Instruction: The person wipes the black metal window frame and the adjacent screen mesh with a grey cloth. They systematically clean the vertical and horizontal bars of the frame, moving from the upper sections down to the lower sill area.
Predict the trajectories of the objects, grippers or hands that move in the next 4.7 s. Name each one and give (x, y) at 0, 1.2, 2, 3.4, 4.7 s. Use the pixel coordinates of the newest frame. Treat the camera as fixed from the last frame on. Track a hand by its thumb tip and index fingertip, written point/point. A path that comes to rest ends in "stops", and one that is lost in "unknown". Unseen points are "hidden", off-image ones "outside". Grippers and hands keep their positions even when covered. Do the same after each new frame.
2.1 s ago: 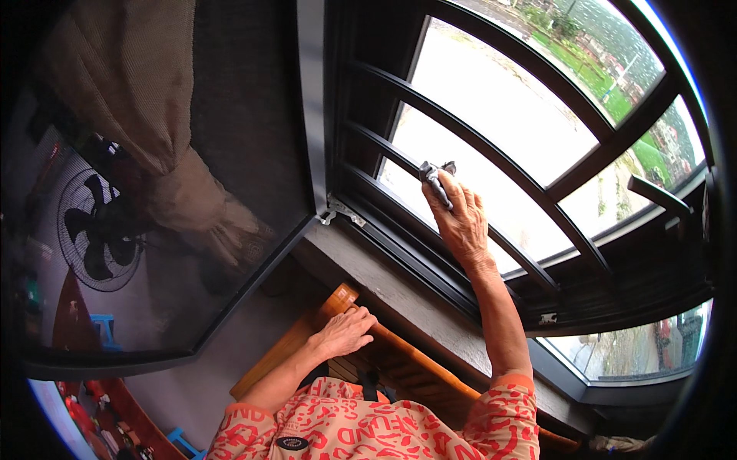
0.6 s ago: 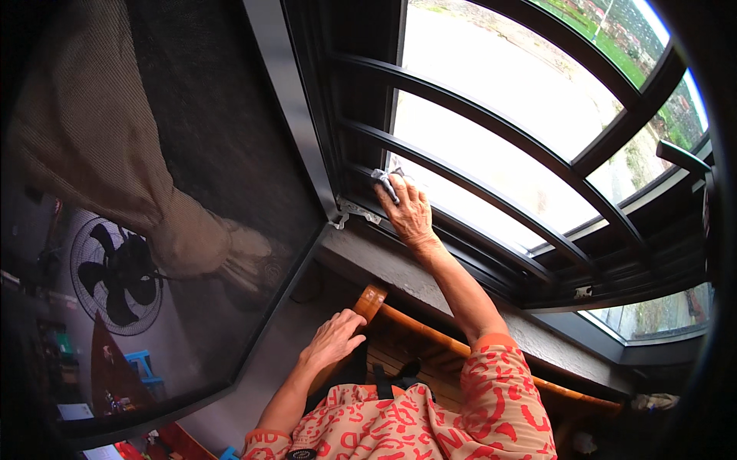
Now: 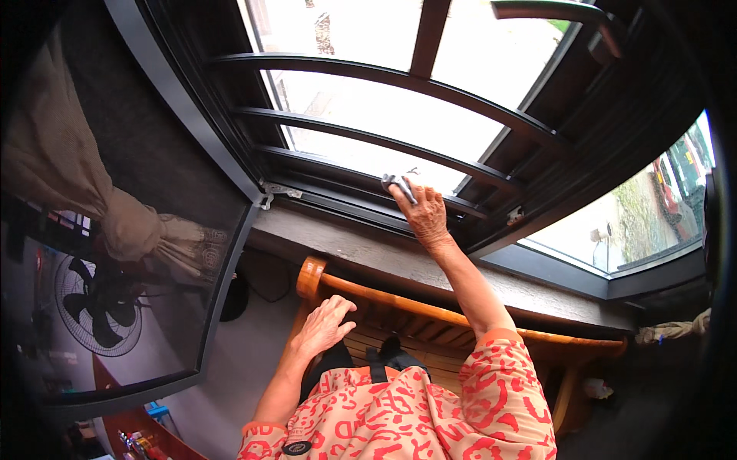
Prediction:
grey cloth: (398, 185) (432, 217) (396, 216) (415, 213) (379, 197)
left hand: (352, 326)/(352, 310) (383, 344)/(378, 332) (373, 327)/(370, 315) (365, 327)/(364, 315) (358, 332)/(355, 320)
right hand: (406, 199)/(391, 185) (438, 224)/(435, 208) (395, 225)/(392, 211) (412, 223)/(412, 205) (378, 205)/(378, 191)

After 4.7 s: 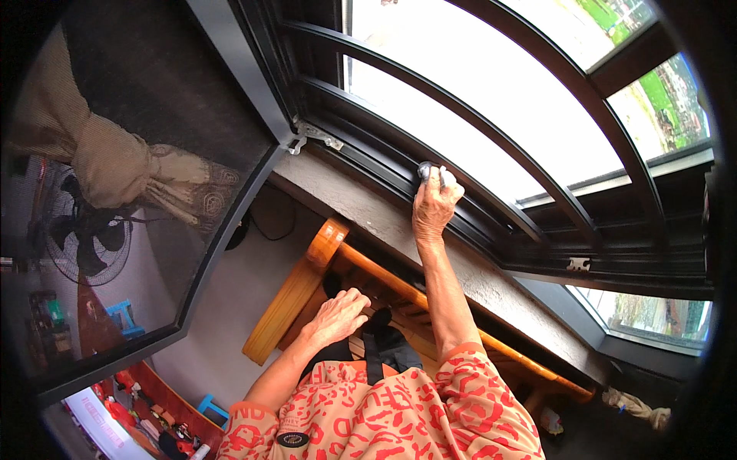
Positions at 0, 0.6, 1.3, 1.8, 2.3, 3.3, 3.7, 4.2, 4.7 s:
grey cloth: (432, 175) (375, 154) (378, 157) (372, 162) (381, 166) (338, 135) (316, 126) (335, 120) (311, 134)
left hand: (365, 319)/(365, 306) (348, 313)/(348, 302) (347, 317)/(346, 304) (350, 317)/(349, 304) (344, 318)/(342, 306) (346, 266)/(343, 230) stops
right hand: (427, 183)/(433, 168) (376, 170)/(372, 147) (381, 178)/(375, 157) (381, 181)/(366, 163) (386, 182)/(376, 165) (338, 154)/(340, 151) (316, 144)/(315, 140) (327, 137)/(333, 129) (309, 141)/(314, 122)

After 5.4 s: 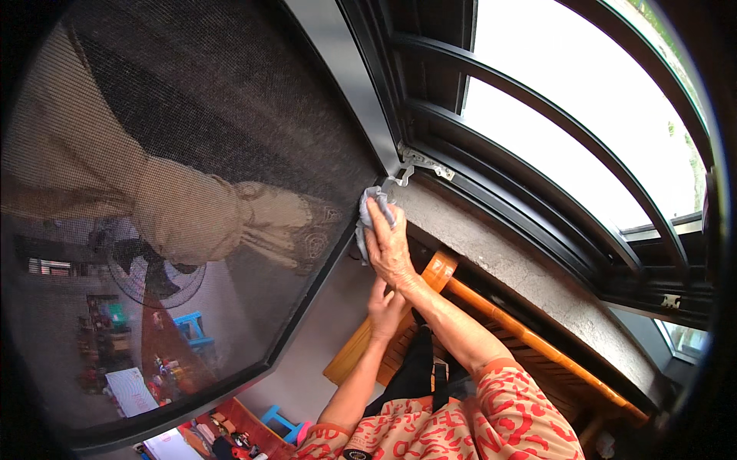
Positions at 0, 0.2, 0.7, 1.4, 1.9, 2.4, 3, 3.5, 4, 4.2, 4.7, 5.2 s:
grey cloth: (372, 213) (385, 200) (361, 241) (358, 246) (328, 291) (336, 282) (326, 275) (328, 345) (334, 285) (318, 304) (282, 357) (352, 251)
grey-framed mesh window screen: (190, 172) (190, 172) (190, 172) (190, 172) (190, 172) (183, 193) (187, 177) (175, 169) (186, 174) (183, 172) (175, 159) (162, 129)
left hand: (402, 289)/(386, 269) (338, 281)/(339, 265) (319, 281)/(332, 265) (296, 360)/(303, 356) (221, 406)/(228, 387) (217, 401)/(211, 382) (217, 384)/(210, 367) (222, 385)/(218, 370) (224, 388)/(227, 372) (224, 383)/(220, 370) stops
right hand: (370, 229)/(371, 198) (383, 211)/(385, 185) (362, 247)/(364, 229) (356, 247)/(362, 224) (327, 294)/(326, 275) (338, 310)/(323, 288) (332, 286)/(325, 266) (329, 340)/(317, 328) (330, 282)/(341, 260) (314, 303)/(329, 281) (275, 361)/(277, 352) (348, 264)/(352, 243)

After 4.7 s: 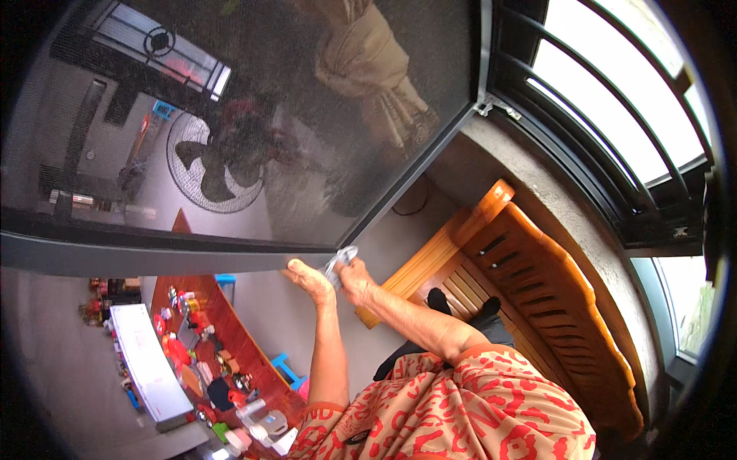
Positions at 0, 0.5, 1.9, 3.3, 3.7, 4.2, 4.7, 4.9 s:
grey cloth: (340, 262) (430, 166) outside (220, 235) (91, 220) (279, 238) (252, 239) (297, 249)
grey-framed mesh window screen: (263, 75) (256, 44) (234, 27) outside outside outside outside outside
left hand: (285, 259)/(275, 260) (286, 259)/(273, 262) (218, 272)/(197, 264) (232, 245)/(235, 215) (223, 244)/(232, 208) (211, 252)/(254, 211) (237, 242)/(261, 218) (229, 245)/(273, 209)
right hand: (333, 265)/(335, 258) (425, 177)/(430, 160) (474, 17)/outside (247, 268)/(213, 270) (140, 255)/(96, 263) (292, 268)/(270, 264) (280, 268)/(249, 264) (307, 268)/(290, 255)

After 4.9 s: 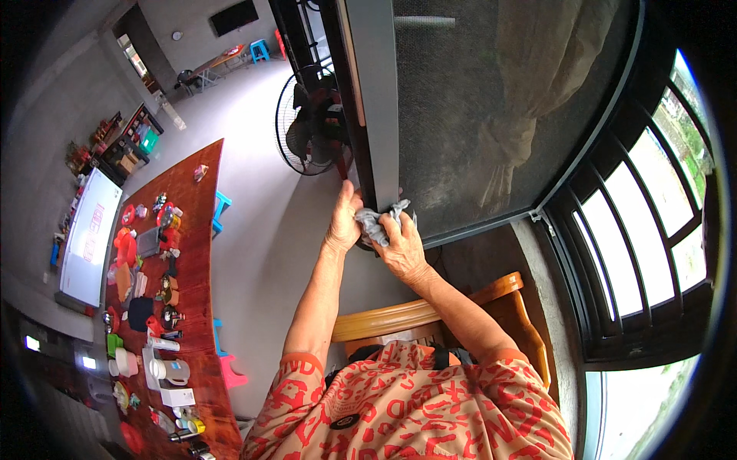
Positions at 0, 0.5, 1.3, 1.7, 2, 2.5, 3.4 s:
grey cloth: (379, 222) (378, 237) (403, 254) (411, 252) (404, 246) (446, 239) (497, 220)
grey-framed mesh window screen: (501, 40) (487, 51) (463, 66) (440, 74) (424, 75) (424, 85) (420, 93)
left hand: (344, 179)/(385, 182) (351, 200)/(380, 200) (372, 235)/(376, 223) (374, 241)/(372, 228) (384, 246)/(376, 233) (370, 251)/(363, 242) (365, 251)/(360, 242)
right hand: (373, 241)/(373, 222) (379, 257)/(372, 248) (398, 269)/(392, 260) (412, 263)/(408, 248) (402, 259)/(402, 241) (449, 246)/(460, 233) (509, 216)/(508, 222)

